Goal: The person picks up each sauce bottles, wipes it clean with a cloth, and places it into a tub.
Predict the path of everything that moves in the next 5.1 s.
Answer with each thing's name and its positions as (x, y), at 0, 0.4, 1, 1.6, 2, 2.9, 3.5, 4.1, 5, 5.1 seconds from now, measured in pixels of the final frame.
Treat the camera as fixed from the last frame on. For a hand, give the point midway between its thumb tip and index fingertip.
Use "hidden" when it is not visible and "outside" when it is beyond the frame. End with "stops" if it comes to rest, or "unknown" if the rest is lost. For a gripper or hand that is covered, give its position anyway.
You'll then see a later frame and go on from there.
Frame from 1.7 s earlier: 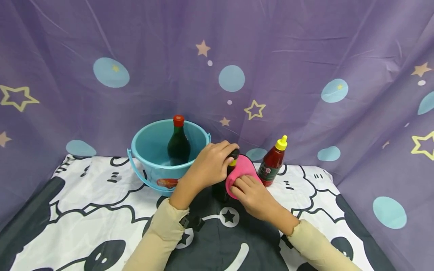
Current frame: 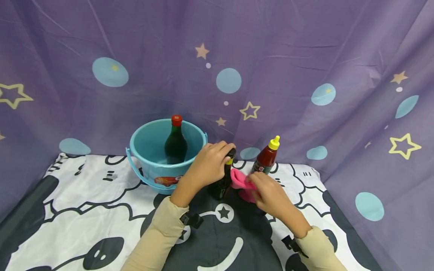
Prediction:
pink cloth: (243, 183) (249, 151) (234, 149) (233, 147) (234, 146) (234, 153) (233, 162) (233, 166) (233, 172) (233, 173)
right hand: (245, 184) (251, 155) (229, 162) (230, 161) (233, 161) (230, 167) (228, 174) (230, 179) (230, 188) (231, 188)

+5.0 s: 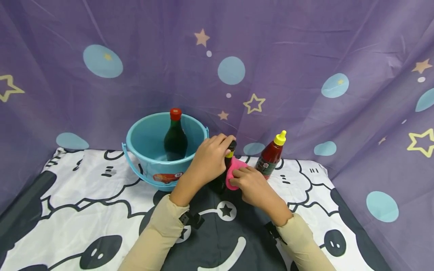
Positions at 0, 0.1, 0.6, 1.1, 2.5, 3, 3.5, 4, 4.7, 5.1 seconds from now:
pink cloth: (235, 169) (236, 170) (237, 172) (239, 176) (235, 154) (237, 147) (240, 154) (240, 160) (240, 163) (242, 169)
right hand: (232, 186) (233, 187) (233, 191) (232, 198) (228, 160) (233, 162) (232, 167) (232, 174) (233, 177) (233, 182)

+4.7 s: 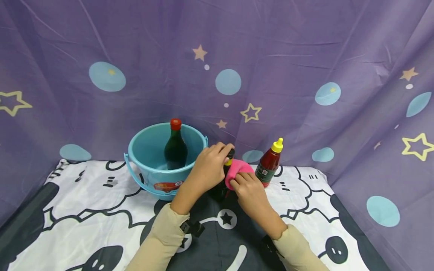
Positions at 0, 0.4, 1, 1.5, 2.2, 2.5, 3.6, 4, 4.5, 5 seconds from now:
pink cloth: (239, 169) (241, 176) (242, 181) (238, 180) (241, 173) (251, 160) (236, 159) (236, 161) (236, 163) (236, 165)
right hand: (231, 183) (232, 189) (233, 199) (237, 195) (245, 168) (261, 156) (230, 172) (227, 178) (225, 180) (225, 182)

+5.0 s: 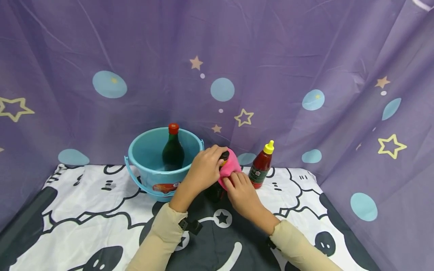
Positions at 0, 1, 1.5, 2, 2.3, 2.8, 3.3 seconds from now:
pink cloth: (231, 166) (231, 172) (234, 181) (235, 186) (235, 185) (235, 186) (242, 181)
right hand: (221, 182) (223, 189) (226, 200) (228, 205) (230, 201) (238, 189) (246, 176)

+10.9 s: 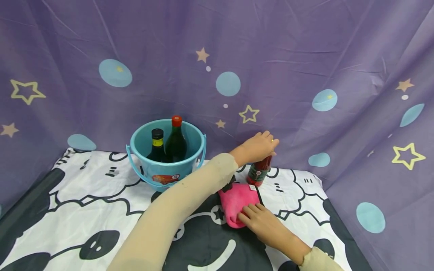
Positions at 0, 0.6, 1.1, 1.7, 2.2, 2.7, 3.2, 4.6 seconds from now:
pink cloth: (237, 202) (237, 200) (242, 198) (250, 192) (246, 195) (242, 199) (252, 154) (232, 164)
red sauce bottle with yellow cap: (260, 167) (248, 154) (228, 166) (221, 177) (220, 177) stops
left hand: (269, 150) (253, 133) (234, 146) (227, 157) (228, 156) (227, 152) (227, 152) (225, 148)
right hand: (239, 219) (239, 217) (252, 207) (260, 187) (254, 187) (243, 198) (253, 155) (228, 173)

